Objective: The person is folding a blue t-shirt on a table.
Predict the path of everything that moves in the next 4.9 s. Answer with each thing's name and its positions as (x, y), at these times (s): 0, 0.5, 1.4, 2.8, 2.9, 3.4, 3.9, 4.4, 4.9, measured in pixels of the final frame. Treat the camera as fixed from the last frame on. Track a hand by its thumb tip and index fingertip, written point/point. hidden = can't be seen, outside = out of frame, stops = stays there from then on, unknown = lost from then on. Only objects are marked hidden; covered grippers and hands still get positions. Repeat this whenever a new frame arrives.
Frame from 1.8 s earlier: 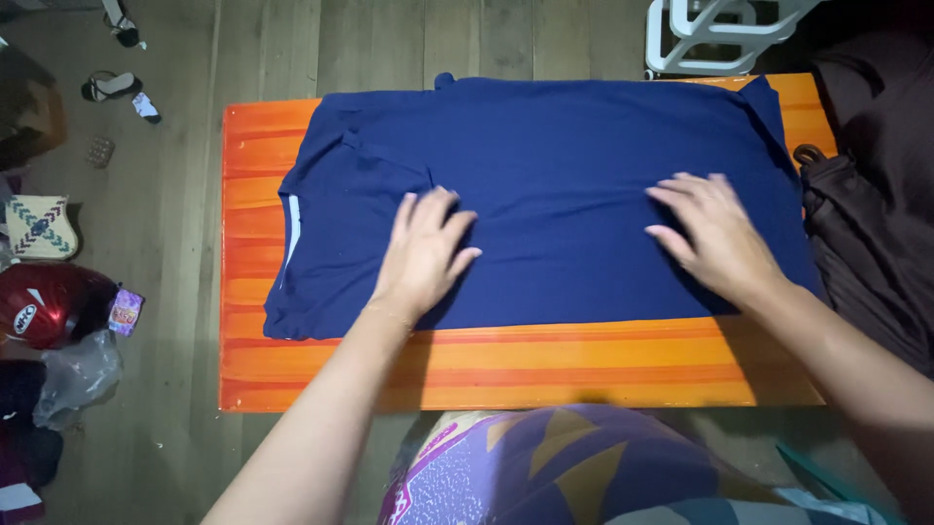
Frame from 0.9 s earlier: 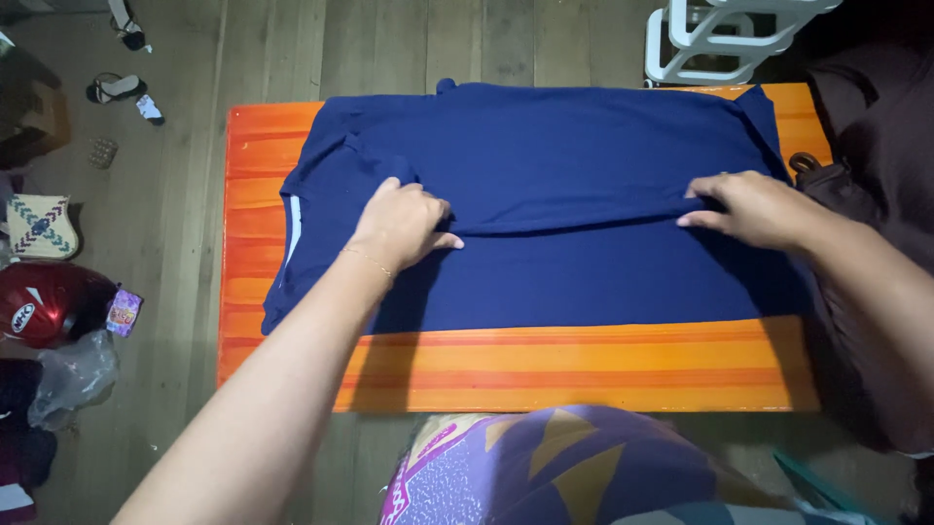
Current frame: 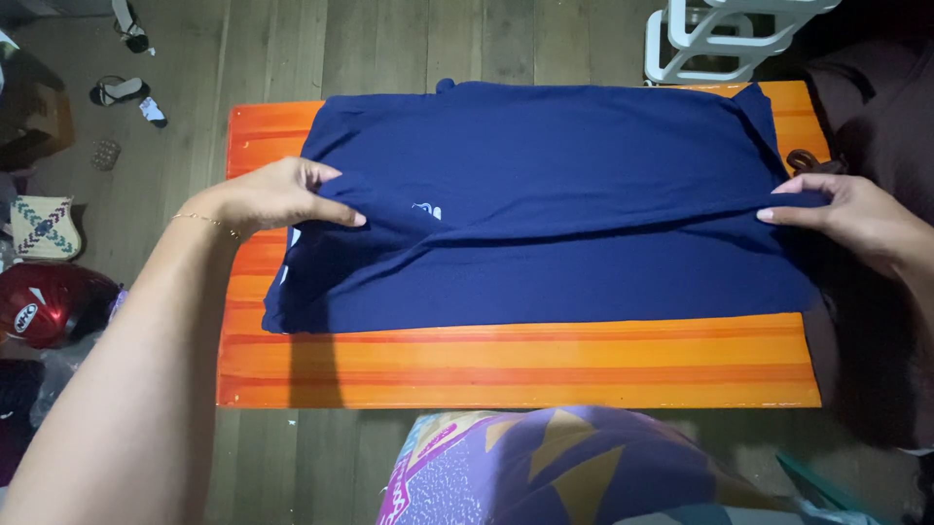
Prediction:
navy blue t-shirt: (543, 209) (549, 199) (549, 198) (541, 233) (539, 232) (532, 231) (539, 238) (549, 218) (541, 224)
left hand: (358, 224)/(347, 221) (329, 150)/(328, 110) (322, 263)/(306, 259) (298, 290)/(265, 277) (317, 263)/(269, 234) (517, 213)/(518, 139) (522, 223)/(523, 134) (517, 182)/(499, 128) (392, 157)/(349, 117)
right hand: (766, 221)/(776, 210) (784, 185)/(786, 182) (781, 225)/(786, 231) (800, 273)/(828, 282) (795, 248)/(828, 251) (742, 146)/(746, 124) (793, 115)/(792, 129) (607, 170)/(618, 134) (671, 151)/(696, 102)

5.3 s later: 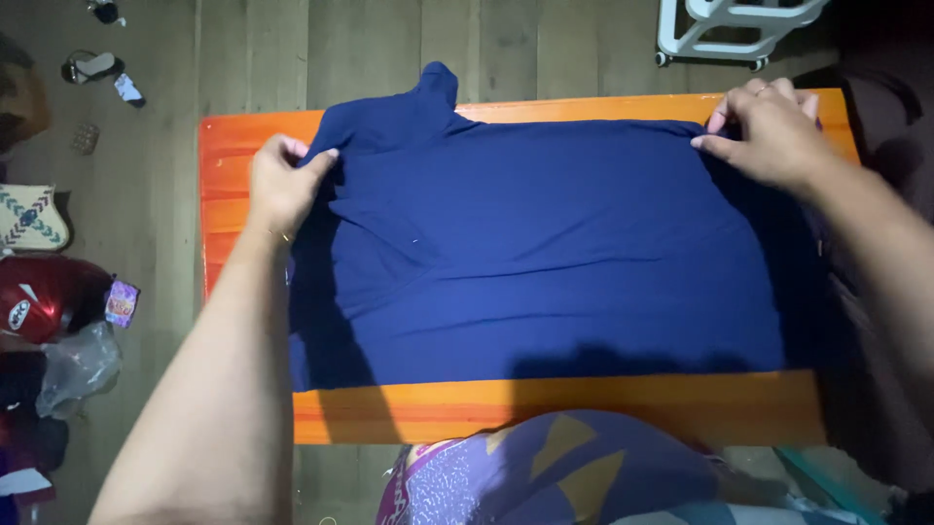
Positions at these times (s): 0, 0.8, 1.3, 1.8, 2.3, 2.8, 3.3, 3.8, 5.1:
navy blue t-shirt: (552, 248) (538, 224) (548, 209) (537, 214) (532, 216) (536, 216) (540, 214) (530, 209) (531, 209)
left hand: (327, 153)/(296, 152) (289, 150)/(253, 125) (412, 232)/(373, 179) (399, 242)/(359, 195) (442, 256)/(402, 205) (456, 260)/(399, 200) (532, 285)/(521, 221) (424, 252)/(393, 195) (429, 243)/(411, 190)
right hand: (699, 147)/(720, 131) (702, 145)/(715, 107) (606, 238)/(612, 178) (743, 206)/(788, 165) (771, 196)/(803, 206) (823, 171)/(829, 184) (595, 259)/(603, 217) (712, 231)/(732, 176) (721, 213)/(745, 161)

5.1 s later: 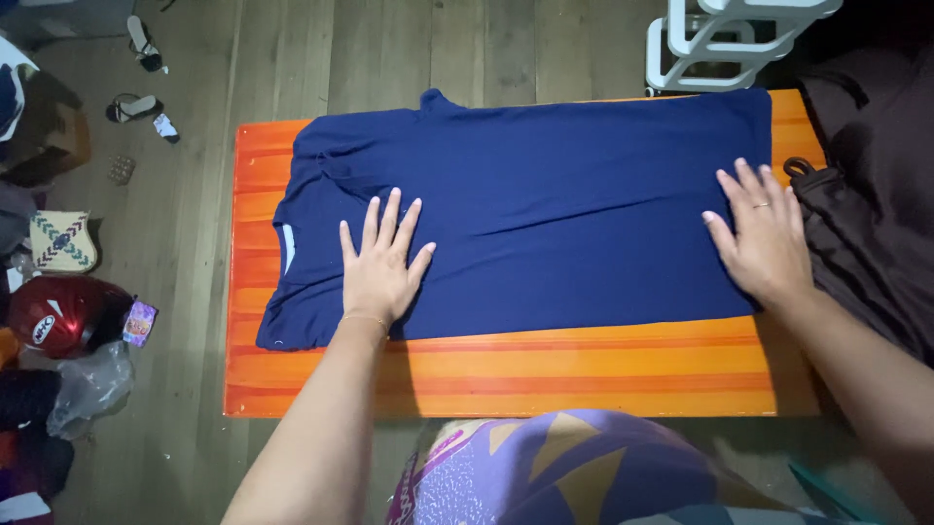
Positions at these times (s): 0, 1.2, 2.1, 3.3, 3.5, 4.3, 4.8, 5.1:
left hand: (432, 248)/(416, 199) (464, 239)/(451, 215) (432, 252)/(420, 215) (356, 166)/(362, 158) (378, 179)/(375, 157) (444, 253)/(416, 203) (405, 273)/(360, 221) (470, 348)/(464, 279)
right hand: (705, 218)/(724, 170) (731, 207)/(754, 187) (749, 240)/(757, 245) (751, 238)/(762, 232) (757, 231)/(783, 221) (640, 238)/(655, 188) (698, 269)/(729, 213) (633, 346)/(635, 280)

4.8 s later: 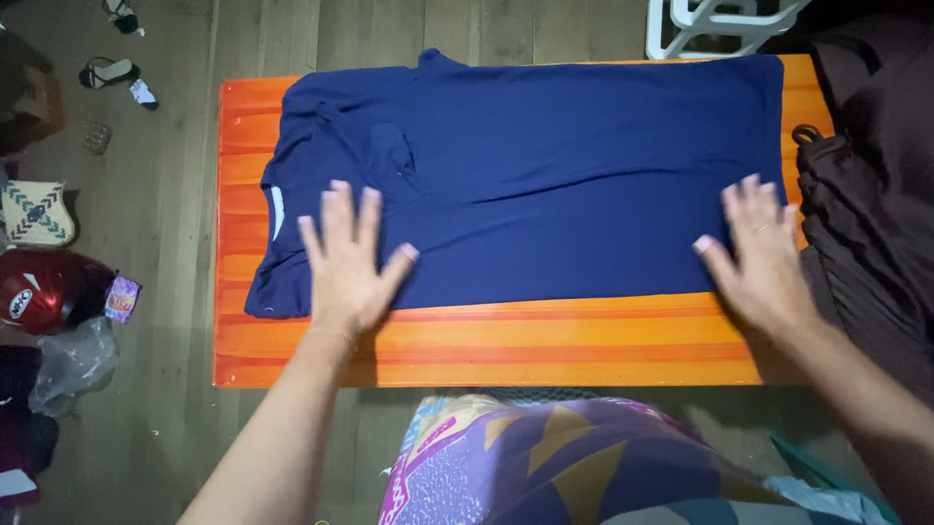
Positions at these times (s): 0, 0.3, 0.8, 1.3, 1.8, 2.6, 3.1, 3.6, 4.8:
navy blue t-shirt: (525, 184) (527, 184) (529, 193) (538, 222) (531, 248) (539, 235) (535, 236) (534, 240) (531, 197)
left hand: (403, 244)/(356, 189) (470, 322)/(465, 250) (342, 271)/(366, 220) (311, 316)/(342, 262) (398, 351)/(369, 259) (517, 189)/(510, 132) (510, 159)/(503, 117) (408, 148)/(400, 119) (350, 107)/(336, 76)
right hand: (703, 243)/(736, 186) (636, 321)/(639, 254) (750, 273)/(709, 217) (800, 301)/(753, 250) (725, 325)/(722, 266) (585, 218)/(585, 159) (598, 141)/(602, 110) (657, 167)/(666, 130) (717, 112)/(724, 87)

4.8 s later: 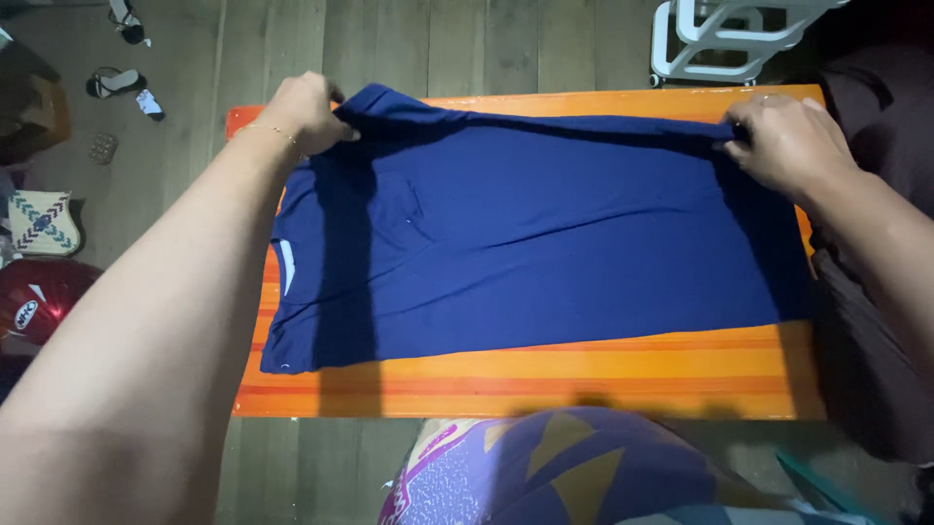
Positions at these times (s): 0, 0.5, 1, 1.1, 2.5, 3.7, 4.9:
navy blue t-shirt: (536, 233) (533, 252) (527, 261) (526, 260) (534, 252) (537, 238) (540, 249)
left hand: (353, 140)/(338, 108) (328, 166)/(330, 155) (372, 259)/(371, 225) (378, 257)/(374, 220) (400, 246)/(396, 190) (271, 175)/(268, 162) (289, 169)/(276, 198)
right hand: (727, 148)/(735, 123) (785, 185)/(783, 174) (747, 247)/(744, 224) (746, 248)/(740, 217) (740, 225)/(740, 182) (851, 177)/(851, 169) (786, 167)/(802, 184)

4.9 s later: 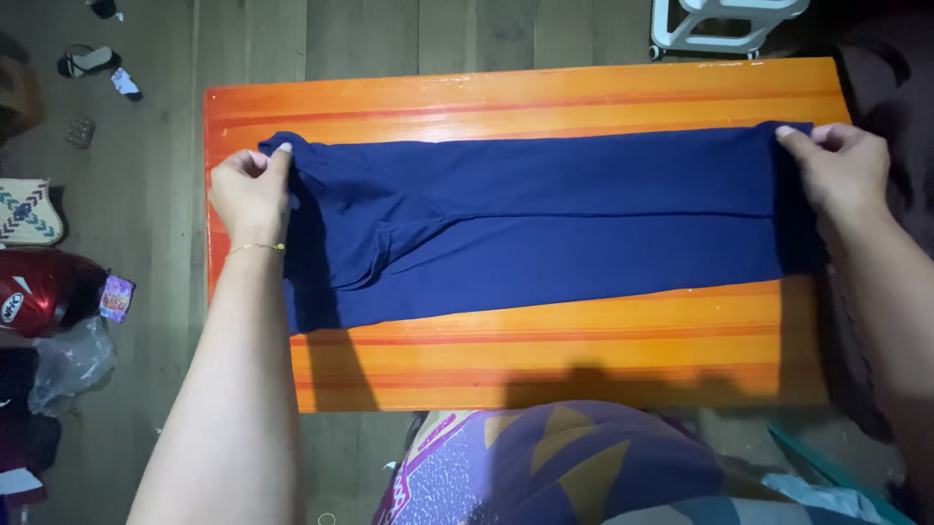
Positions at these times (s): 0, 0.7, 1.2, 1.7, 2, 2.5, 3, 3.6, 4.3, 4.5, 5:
navy blue t-shirt: (540, 222) (536, 216) (537, 211) (537, 212) (535, 213) (533, 212) (539, 212) (537, 211) (539, 205) stops
left hand: (281, 144)/(268, 174) (264, 136)/(260, 156) (294, 162)/(268, 176) (288, 173)/(263, 152) (297, 166)/(282, 164) (247, 137)/(251, 150) (283, 151)/(273, 168) (292, 140)/(292, 162) (291, 157)/(257, 143) (324, 171)/(274, 157) (329, 181)/(275, 160)
right hand: (790, 134)/(805, 151) (813, 112)/(806, 121) (781, 127)/(777, 136) (770, 138)/(766, 141) (767, 141)/(765, 143) (796, 132)/(777, 134) (801, 130)/(787, 136) (800, 120)/(785, 131) (784, 138)/(807, 131) (764, 152)/(798, 147) (776, 130)/(833, 101)

